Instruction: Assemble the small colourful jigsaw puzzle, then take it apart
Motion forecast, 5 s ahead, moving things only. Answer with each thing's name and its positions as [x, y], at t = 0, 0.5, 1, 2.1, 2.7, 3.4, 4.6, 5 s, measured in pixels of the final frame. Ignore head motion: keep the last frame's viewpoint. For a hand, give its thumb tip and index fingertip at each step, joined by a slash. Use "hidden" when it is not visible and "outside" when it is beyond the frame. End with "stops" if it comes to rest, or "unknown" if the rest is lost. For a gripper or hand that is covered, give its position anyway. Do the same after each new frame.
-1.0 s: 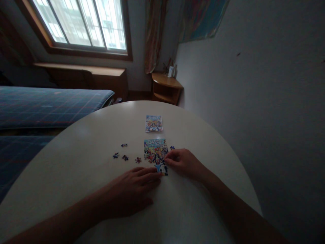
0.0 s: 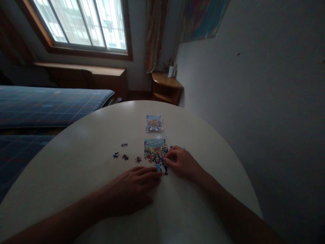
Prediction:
left hand: [151, 198]/[164, 184] [151, 199]/[163, 184] [149, 198]/[162, 184] [151, 200]/[163, 183] [151, 199]/[163, 184] [150, 199]/[164, 184] [151, 191]/[164, 180] [145, 173]/[149, 172]

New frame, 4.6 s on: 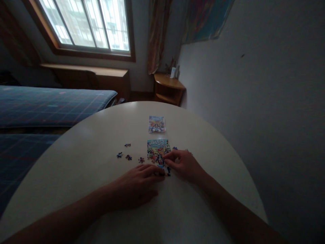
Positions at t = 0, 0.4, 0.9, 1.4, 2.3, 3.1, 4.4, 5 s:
small multicoloured jigsaw piece: [164, 158] [167, 157] [164, 154] [155, 162] [156, 162] [157, 163] [156, 165] hidden
left hand: [154, 192]/[167, 181] [148, 173]/[152, 172] [136, 151]/[136, 151] [152, 159]/[153, 160] [152, 161]/[157, 162] [148, 159]/[152, 159] [150, 169]/[155, 169] [151, 172]/[154, 168]
right hand: [165, 161]/[162, 160] [168, 158]/[167, 158] [164, 157]/[162, 156] [155, 163]/[156, 162] [162, 168]/[158, 165] [161, 168]/[159, 163] [159, 170]/[156, 164] [160, 172]/[159, 168]

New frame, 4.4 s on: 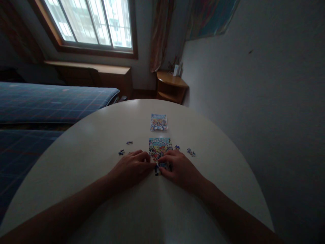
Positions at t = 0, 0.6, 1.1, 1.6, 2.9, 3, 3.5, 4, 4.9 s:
left hand: [151, 167]/[156, 167] [152, 170]/[156, 167] [155, 177]/[156, 176] [155, 177]/[157, 177] [163, 204]/[174, 183] stops
right hand: [160, 168]/[157, 163] [161, 170]/[161, 166] [159, 170]/[159, 165] [159, 168]/[159, 163] [168, 159]/[162, 151] [168, 158]/[162, 150] [168, 159]/[161, 148] [168, 159]/[162, 147] [170, 154]/[162, 148]

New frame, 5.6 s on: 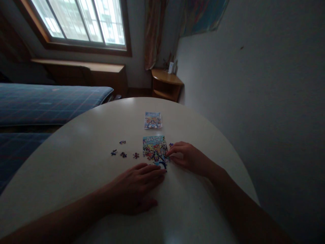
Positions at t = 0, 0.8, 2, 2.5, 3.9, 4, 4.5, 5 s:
dark blue jigsaw piece: [114, 152] [114, 152] [114, 151] [114, 152] [152, 159] [152, 159] [152, 156] [153, 156]
left hand: [156, 204]/[166, 179] [156, 202]/[166, 180] [114, 152]/[115, 152] [113, 154]/[115, 152] [149, 158]/[150, 158] [149, 157]/[150, 157] [151, 159]/[151, 153] [150, 159]/[151, 156]
right hand: [171, 157]/[167, 157] [167, 168]/[163, 165] [178, 151]/[172, 151] [177, 153]/[171, 152] [160, 166]/[155, 162] [160, 166]/[155, 162] [155, 157]/[151, 156] [154, 156]/[157, 155]

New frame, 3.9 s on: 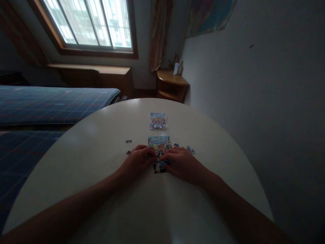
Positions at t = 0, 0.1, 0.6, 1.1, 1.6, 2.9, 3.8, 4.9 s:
right hand: [165, 165]/[160, 162] [165, 166]/[160, 162] [160, 156]/[157, 156] [159, 156]/[162, 154] [159, 157]/[159, 154] [159, 163]/[158, 158] [161, 159]/[158, 159] [162, 168]/[159, 160]

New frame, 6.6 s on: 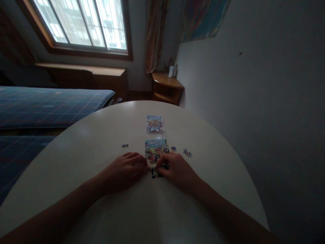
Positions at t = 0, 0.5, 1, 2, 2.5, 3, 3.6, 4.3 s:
dark blue jigsaw piece: [155, 168] [155, 157] [154, 163] [154, 165] [169, 153] [183, 148] [183, 158] [182, 159]
left hand: [144, 171]/[150, 172] [152, 165]/[153, 161] [151, 161]/[152, 162] [134, 155]/[135, 155] [116, 154]/[116, 153] [125, 146]/[126, 145] stops
right hand: [159, 168]/[158, 169] [157, 160]/[154, 153] [155, 169]/[156, 165] [155, 169]/[154, 162] [169, 155]/[169, 150] [183, 151]/[182, 147] [183, 162]/[183, 156] [186, 156]/[183, 155]

